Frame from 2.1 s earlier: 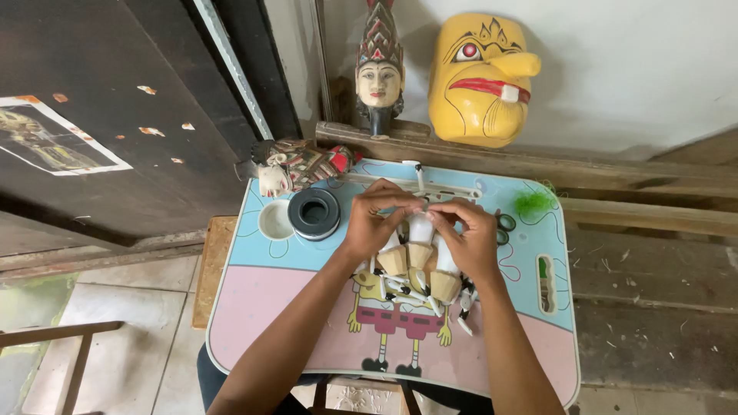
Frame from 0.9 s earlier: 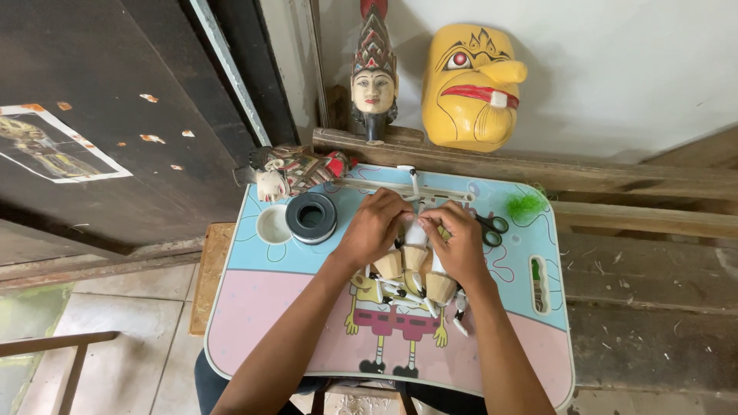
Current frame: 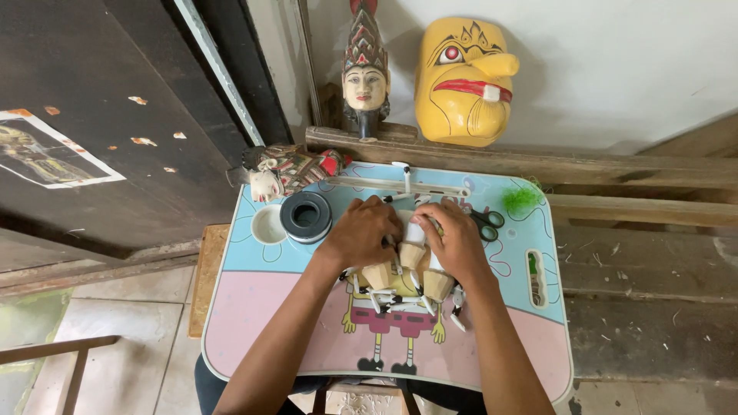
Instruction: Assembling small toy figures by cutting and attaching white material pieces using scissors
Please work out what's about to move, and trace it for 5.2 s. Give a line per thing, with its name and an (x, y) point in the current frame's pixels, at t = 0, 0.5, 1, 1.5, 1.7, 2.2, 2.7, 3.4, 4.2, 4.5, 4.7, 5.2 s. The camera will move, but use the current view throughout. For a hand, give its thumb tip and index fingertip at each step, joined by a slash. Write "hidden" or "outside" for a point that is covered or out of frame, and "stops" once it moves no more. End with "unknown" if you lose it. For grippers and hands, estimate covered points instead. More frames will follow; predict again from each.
white puppet upper-arm piece with black band: hidden (393, 241) (399, 187) (408, 198) (412, 204) (413, 200) (416, 204) stops
left hand: (390, 249)/(395, 247) (385, 241)/(392, 230) (395, 194)/(406, 188) (410, 211)/(414, 203) (409, 215)/(417, 212) (410, 212)/(418, 210) (411, 216)/(421, 212) (411, 218)/(422, 214) stops
right hand: (416, 218)/(413, 217) (430, 206)/(426, 208) stops

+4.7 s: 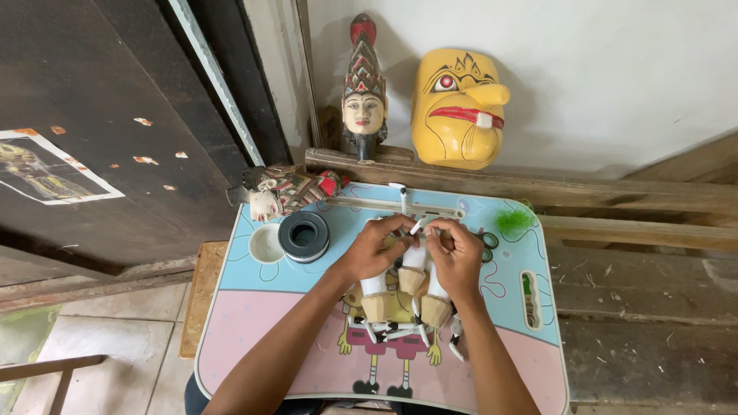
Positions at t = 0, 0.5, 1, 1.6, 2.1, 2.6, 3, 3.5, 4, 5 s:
white puppet upper-arm piece with black band: (415, 228) (416, 228) (415, 227) (414, 232) (411, 235) (413, 234) (419, 230) (421, 229) (419, 235) (415, 247)
white puppet forearm with hand and black cuff: hidden hidden hidden hidden hidden hidden hidden (443, 216) (425, 196) (425, 203)
left hand: (413, 241)/(419, 235) (411, 241)/(420, 233) (412, 240)/(421, 228) (412, 231)/(426, 219) (404, 221)/(411, 222) (376, 204)/(385, 208) (412, 233)/(417, 223) (414, 234)/(423, 227) stops
right hand: (428, 231)/(425, 231) (429, 230)/(425, 229) (428, 225)/(423, 221) (421, 229)/(419, 220) (416, 230)/(413, 223) (421, 226)/(415, 221) (417, 232)/(416, 219) (431, 225)/(430, 219) (422, 226)/(421, 211) (422, 231)/(421, 209)

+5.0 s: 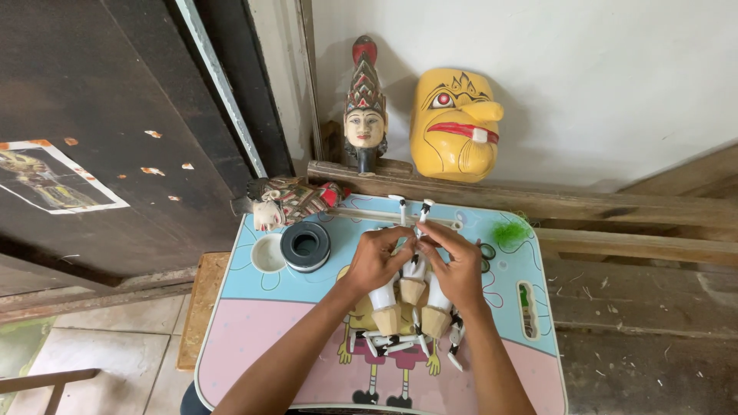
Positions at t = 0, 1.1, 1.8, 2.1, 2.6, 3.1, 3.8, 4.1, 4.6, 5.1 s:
white puppet forearm with hand and black cuff: (424, 213) (419, 212) (410, 215) (409, 214) (418, 211) hidden hidden hidden hidden hidden
left hand: (413, 243)/(418, 239) (412, 243)/(414, 244) (413, 245)/(416, 246) (415, 247)/(416, 247) (413, 245)/(415, 245) (410, 242)/(411, 245) (407, 240)/(409, 246) (409, 238)/(410, 247) (398, 226)/(404, 221) (419, 255)/(423, 250)
right hand: (422, 241)/(421, 219) (421, 246)/(418, 221) (422, 244)/(410, 224) (422, 246)/(409, 226) (427, 244)/(414, 226) (422, 244)/(414, 237) (419, 240)/(415, 238) (421, 240)/(419, 234) (427, 239)/(420, 232) (435, 237)/(431, 232)

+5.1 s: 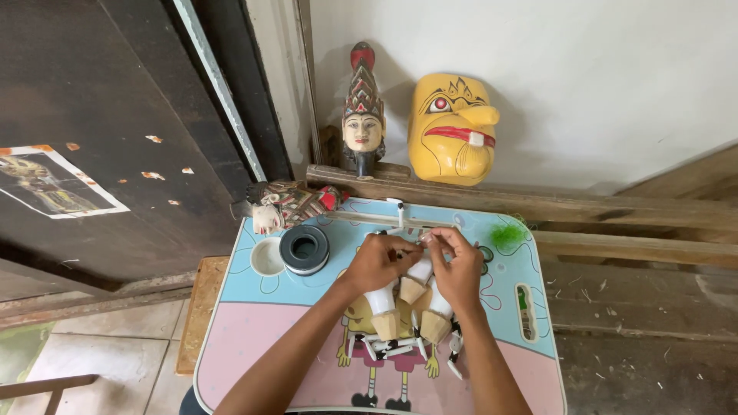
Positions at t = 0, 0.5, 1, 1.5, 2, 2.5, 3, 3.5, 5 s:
white puppet upper-arm piece with black band: hidden hidden hidden (415, 226) hidden hidden hidden hidden (414, 242)
white puppet forearm with hand and black cuff: hidden hidden (395, 226) (392, 220) (401, 227) (409, 217) (422, 214) (416, 214) (403, 218)
left hand: (417, 257)/(421, 252) (413, 235)/(416, 245) (411, 236)/(412, 236) (409, 239)/(410, 235) (407, 242)/(409, 242) (408, 248)/(410, 244) (412, 249)/(412, 247) (409, 245)/(407, 243) (401, 235)/(405, 238)
right hand: (433, 239)/(429, 234) (422, 242)/(422, 241) (407, 250)/(407, 248) (417, 242)/(414, 240) (417, 243)/(411, 243) (416, 241)/(410, 242) (420, 239)/(418, 235) (425, 237)/(421, 235) (412, 247)/(413, 234)

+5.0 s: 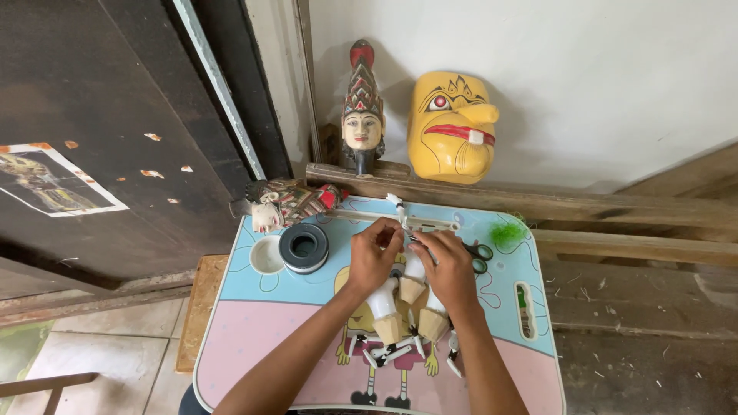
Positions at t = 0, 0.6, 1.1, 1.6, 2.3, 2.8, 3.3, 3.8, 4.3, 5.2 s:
white puppet upper-arm piece with black band: (413, 240) hidden hidden (412, 232) (382, 214) (382, 214) (375, 213) (378, 214) (383, 218) hidden
white puppet forearm with hand and black cuff: (402, 217) (403, 220) (407, 204) (398, 204) (413, 214) (424, 221) (419, 216) (422, 216) (427, 221) (385, 221)
left hand: (401, 233)/(404, 236) (404, 230)/(409, 233) (405, 229)/(406, 227) (404, 230)/(405, 229) (397, 228)/(399, 228) (403, 223)/(405, 223) (398, 220)/(399, 222) (400, 222)/(402, 221) (405, 227)/(408, 223) (410, 233)/(407, 228)
right hand: (411, 245)/(413, 232) (403, 251)/(404, 257) (408, 248)/(414, 256) (408, 247)/(414, 256) (402, 247)/(410, 253) (406, 248)/(405, 254) (404, 251)/(402, 252) (402, 242)/(405, 232) (406, 240)/(403, 235) (416, 232)/(410, 233)

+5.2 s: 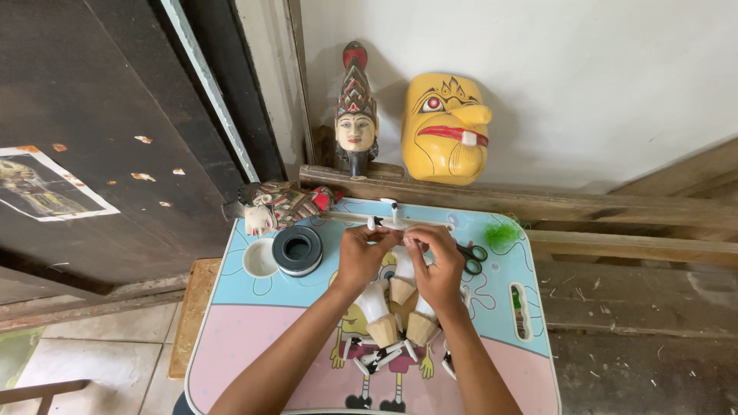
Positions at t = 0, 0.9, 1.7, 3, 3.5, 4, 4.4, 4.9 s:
white puppet forearm with hand and black cuff: (377, 224) (386, 226) (391, 235) (389, 217) (394, 213) (382, 213) (387, 219) (393, 217)

